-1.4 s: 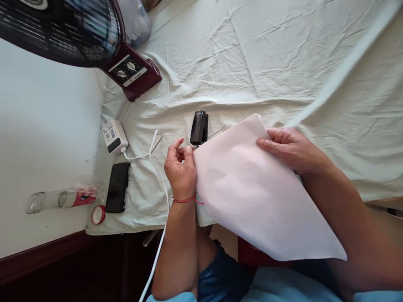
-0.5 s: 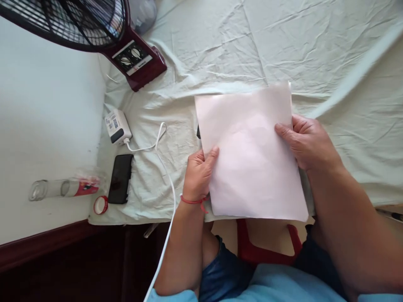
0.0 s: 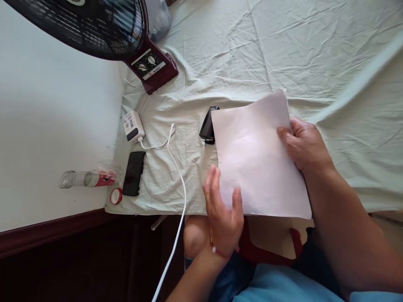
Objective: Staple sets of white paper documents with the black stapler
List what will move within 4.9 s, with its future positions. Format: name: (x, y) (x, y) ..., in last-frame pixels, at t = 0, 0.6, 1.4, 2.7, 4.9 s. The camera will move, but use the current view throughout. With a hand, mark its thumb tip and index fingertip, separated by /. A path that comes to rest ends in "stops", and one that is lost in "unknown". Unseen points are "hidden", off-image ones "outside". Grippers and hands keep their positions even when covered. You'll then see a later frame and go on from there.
left hand: (233, 189)/(223, 170) (134, 188)/(126, 189) (143, 170)/(123, 167) (228, 145)/(241, 147) (214, 141)/(214, 141)
right hand: (275, 128)/(271, 131) (273, 130)/(273, 136) (274, 130)/(274, 137) (276, 131)/(281, 140) unknown

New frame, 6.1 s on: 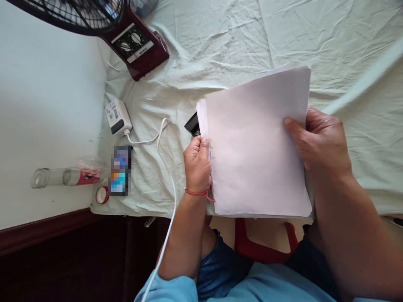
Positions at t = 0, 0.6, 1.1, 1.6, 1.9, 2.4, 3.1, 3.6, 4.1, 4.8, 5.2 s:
stack of white paper sheets: (258, 146) (258, 148) (258, 145) (257, 143) (256, 143) (254, 152) (255, 156) (255, 155) (255, 152) (254, 152) (252, 155)
left hand: (210, 134)/(212, 137) (210, 136)/(214, 136) (209, 136)/(212, 136) (209, 135)/(213, 136) (210, 134)/(214, 137) (209, 136)/(215, 142) (211, 136)/(215, 147) (212, 136)/(214, 148) (211, 136)/(216, 143) (212, 136)/(216, 145) (211, 136)/(213, 149)
right hand: (284, 120)/(280, 118) (283, 118)/(285, 124) (287, 116)/(289, 122) (284, 116)/(286, 120) (283, 116)/(286, 122) (285, 122)/(283, 123) (289, 127)/(287, 128) (288, 125)/(287, 126) (284, 117)/(281, 117) (284, 116)/(282, 116) (287, 123)/(291, 103)

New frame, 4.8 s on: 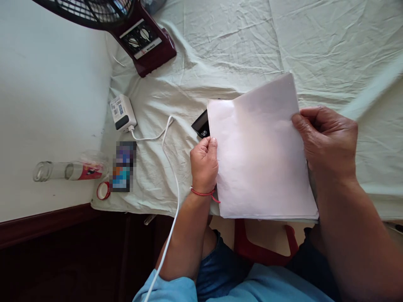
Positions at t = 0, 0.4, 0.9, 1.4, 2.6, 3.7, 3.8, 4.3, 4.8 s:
stack of white paper sheets: (261, 154) (258, 156) (260, 156) (258, 156) (255, 147) (265, 146) (263, 144) (221, 122) (203, 78)
left hand: (218, 135)/(222, 145) (218, 135)/(219, 148) (219, 135)/(222, 146) (217, 134)/(220, 146) (212, 133)/(215, 141) (226, 136)/(221, 130) (223, 135)/(222, 130) (201, 129)/(197, 130) (199, 139)/(192, 124)
right hand: (293, 118)/(291, 118) (295, 125)/(300, 106) (291, 124)/(285, 110) (294, 123)/(296, 108) (295, 121)/(296, 109) (299, 123)/(311, 140) (299, 122)/(310, 140) (281, 136)/(281, 147) (287, 135)/(280, 135)

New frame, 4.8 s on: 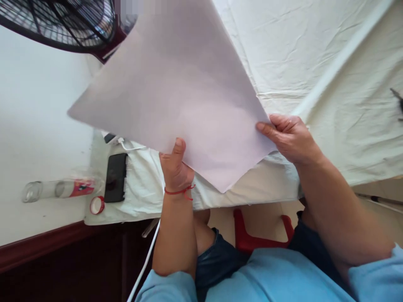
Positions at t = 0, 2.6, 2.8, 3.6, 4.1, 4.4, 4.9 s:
stack of white paper sheets: (179, 88) (245, 126) (240, 126) (241, 131) (249, 150) (259, 175) (268, 170)
black stapler: (185, 126) (185, 126) (185, 126) (185, 126) (185, 126) (199, 121) (201, 122)
left hand: (183, 138)/(177, 127) (230, 146)/(230, 149) (225, 144)/(227, 148) (220, 141)/(225, 151) (164, 128)/(174, 134) (175, 124)/(190, 133) (193, 133)/(193, 132)

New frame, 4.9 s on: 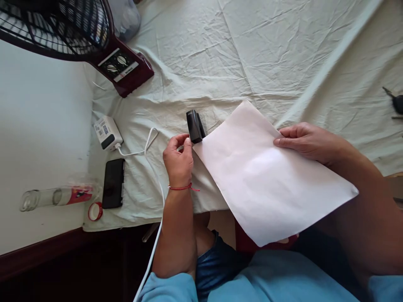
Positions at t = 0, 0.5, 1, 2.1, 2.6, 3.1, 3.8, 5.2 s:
stack of white paper sheets: (264, 172) (268, 170) (269, 141) (234, 137) (226, 125) (228, 151) (243, 145) (244, 149)
left hand: (189, 137)/(189, 136) (186, 147)/(197, 131) (191, 143)/(191, 129) unknown
right hand: (271, 145)/(272, 150) (274, 141)/(274, 146) (285, 124)/(280, 125) (253, 126)/(258, 129) (254, 124)/(253, 129) (242, 139)/(248, 141) (265, 106)/(266, 111) (280, 102)/(285, 111)

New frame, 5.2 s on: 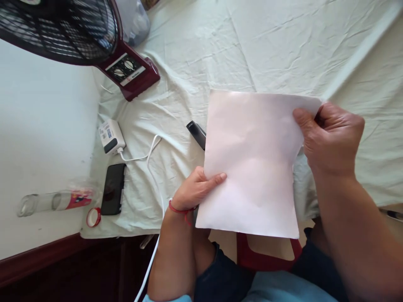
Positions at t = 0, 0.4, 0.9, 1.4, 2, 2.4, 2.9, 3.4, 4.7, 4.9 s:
stack of white paper sheets: (251, 161) (251, 155) (234, 121) (245, 146) (244, 163) (243, 153) (247, 154) stops
left hand: (228, 173)/(232, 179) (229, 170)/(232, 171) (225, 159)/(227, 153) (214, 151)/(221, 152) (203, 147)/(204, 148) (200, 147)/(206, 148) (203, 146)/(205, 150) (197, 145)/(200, 151) (197, 152)/(184, 146) (195, 150)/(195, 149)
right hand: (292, 113)/(298, 122) (303, 105)/(310, 115) (271, 124)/(271, 128) (272, 128)/(280, 138) (267, 134)/(270, 142) (271, 125)/(274, 133) (272, 128)/(275, 134) (271, 128)/(274, 136) (272, 131)/(276, 139) (273, 132)/(275, 139)

